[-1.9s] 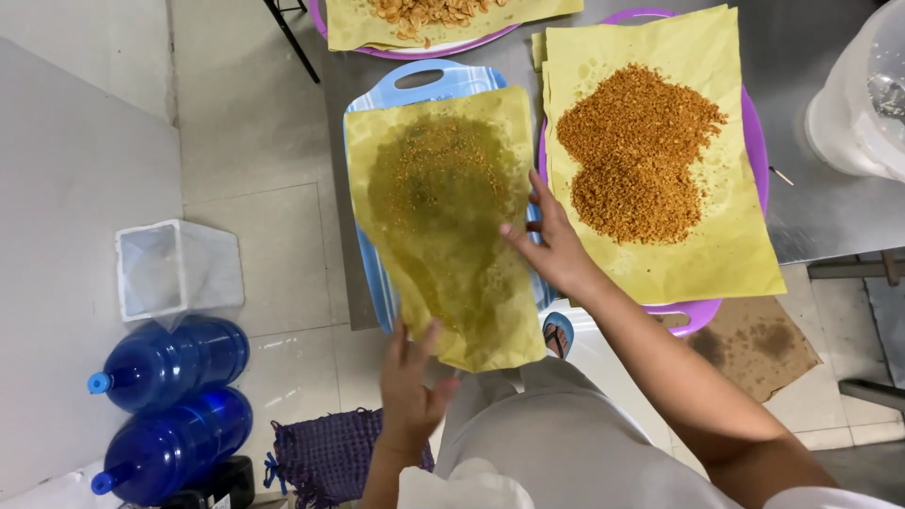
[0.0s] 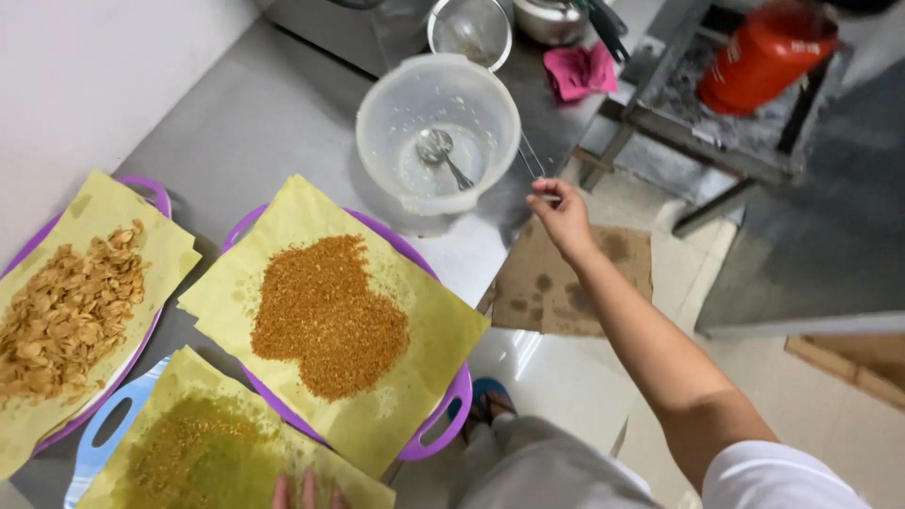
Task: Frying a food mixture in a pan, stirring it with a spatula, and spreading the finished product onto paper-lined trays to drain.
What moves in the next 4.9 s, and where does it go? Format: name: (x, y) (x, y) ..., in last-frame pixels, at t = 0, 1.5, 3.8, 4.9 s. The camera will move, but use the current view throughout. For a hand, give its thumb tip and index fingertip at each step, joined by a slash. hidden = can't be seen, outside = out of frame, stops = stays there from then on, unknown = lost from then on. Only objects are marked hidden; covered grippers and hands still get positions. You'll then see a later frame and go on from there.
left hand: (336, 476)/(310, 463) (596, 1)/(601, 5) outside outside
right hand: (530, 192)/(534, 183) (787, 224)/(782, 222) outside (758, 365)/(749, 378)

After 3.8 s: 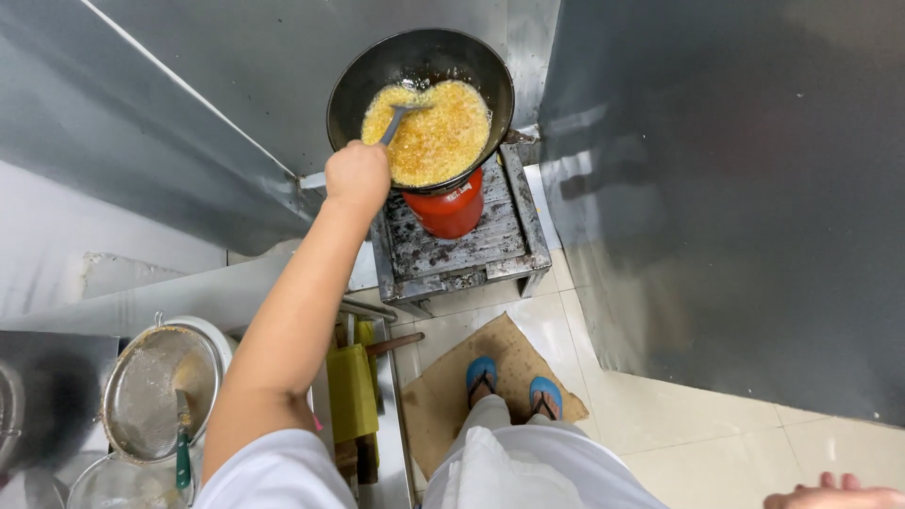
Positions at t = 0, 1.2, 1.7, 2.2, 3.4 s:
gray slotted spatula: (397, 119) (398, 133) (417, 104) (401, 159) (408, 131)
left hand: (366, 174)/(376, 169) (347, 183)/(366, 174) (403, 149)/(401, 153) (361, 188)/(363, 191) (375, 188)/(385, 182)
right hand: (883, 501)/(861, 478) (655, 487)/(660, 494) unknown

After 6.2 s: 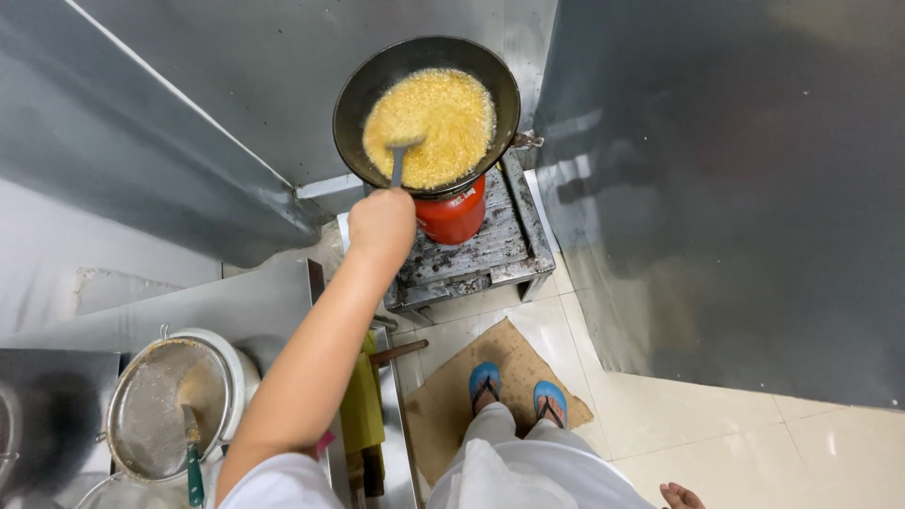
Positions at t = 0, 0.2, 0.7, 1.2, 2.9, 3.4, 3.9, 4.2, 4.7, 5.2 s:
gray slotted spatula: (399, 153) (436, 153) (433, 142) (417, 142) (265, 213) (171, 425) (194, 393) (194, 393) hidden hidden
green-handled knife: (192, 452) (192, 452) (192, 452) (192, 452) (192, 452) (192, 452) (196, 407) (151, 462) outside outside
left hand: (395, 206)/(394, 213) (421, 204)/(418, 207) (416, 202)/(417, 200) (386, 197)/(397, 189) (294, 336)/(295, 312) (238, 476)/(239, 447) (218, 405)/(223, 398) (190, 485)/(187, 460) outside outside

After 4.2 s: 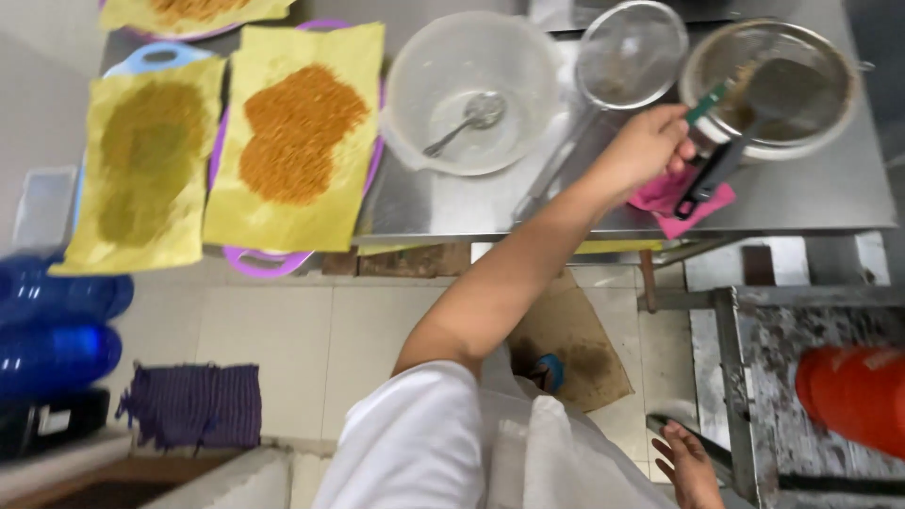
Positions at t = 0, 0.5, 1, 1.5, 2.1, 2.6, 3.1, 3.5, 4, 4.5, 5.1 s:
green-handled knife: (724, 88) (364, 189) (228, 154) (265, 183) (275, 196) (263, 125) (242, 120) (246, 157) (252, 157) (280, 140) (240, 88)
left hand: (682, 123)/(700, 116) (328, 226)/(341, 221) (213, 193)/(221, 186) (253, 213)/(264, 196) (255, 213)/(268, 199) (240, 140)/(257, 129) (220, 130)/(237, 126) (220, 164)/(239, 159) (227, 165)/(244, 159) (259, 154)/(274, 141) (224, 100)/(238, 94)
right hand: (668, 425)/(667, 423) (503, 304)/(506, 292) (333, 227)/(369, 211) (344, 233)/(373, 206) (343, 235)/(370, 205) (345, 238)/(371, 215) (323, 233)/(356, 213) stops

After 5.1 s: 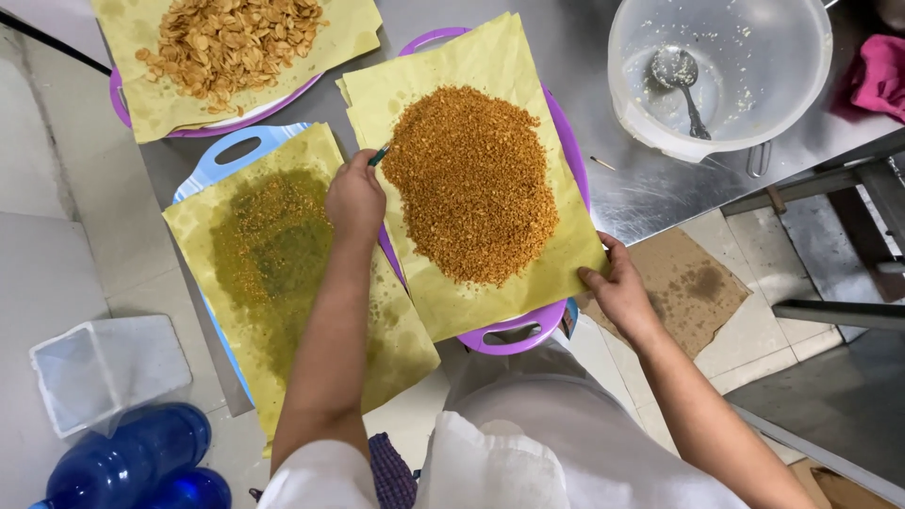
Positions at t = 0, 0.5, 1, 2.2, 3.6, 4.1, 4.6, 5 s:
green-handled knife: (389, 147) (443, 182) (445, 133) (441, 236) (459, 203) (450, 196) (436, 217) (449, 212)
left hand: (369, 169)/(378, 156) (406, 205)/(421, 193) (415, 144)/(430, 136) (411, 244)/(429, 234) (423, 235)/(436, 217) (424, 226)/(433, 207) (415, 256)/(423, 235) (416, 262)/(424, 237)

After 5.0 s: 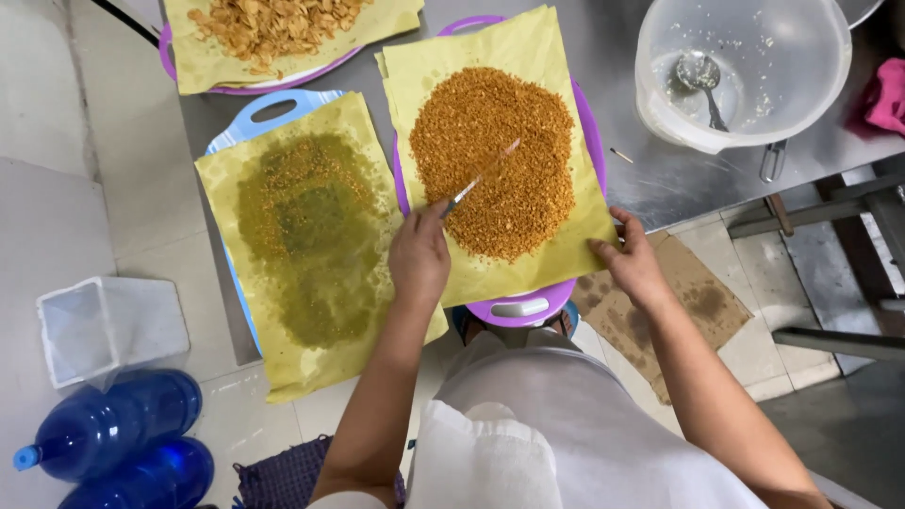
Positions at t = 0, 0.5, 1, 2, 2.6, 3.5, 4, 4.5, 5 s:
yellow paper sheet with fried crumbs: (495, 158) (495, 158) (495, 158) (495, 158) (497, 155) (517, 154) (502, 159) stops
green-handled knife: (474, 182) (459, 165) (402, 219) (402, 232) (406, 261) (540, 176) (432, 218) (445, 178) (486, 209)
left hand: (437, 227)/(447, 204) (431, 214)/(439, 189) (424, 257)/(418, 268) (433, 272)/(421, 279) (444, 295)/(440, 310) (516, 237)/(522, 231) (450, 272)/(443, 271) (436, 206)/(427, 188) (462, 235)/(472, 220)
right hand: (592, 245)/(612, 211) (584, 234)/(604, 201) (576, 203)/(591, 174) (578, 205)/(579, 171) (576, 229)/(580, 198) (578, 217)/(577, 174) (580, 216)/(582, 174) (583, 253)/(596, 210) (574, 255)/(593, 213)

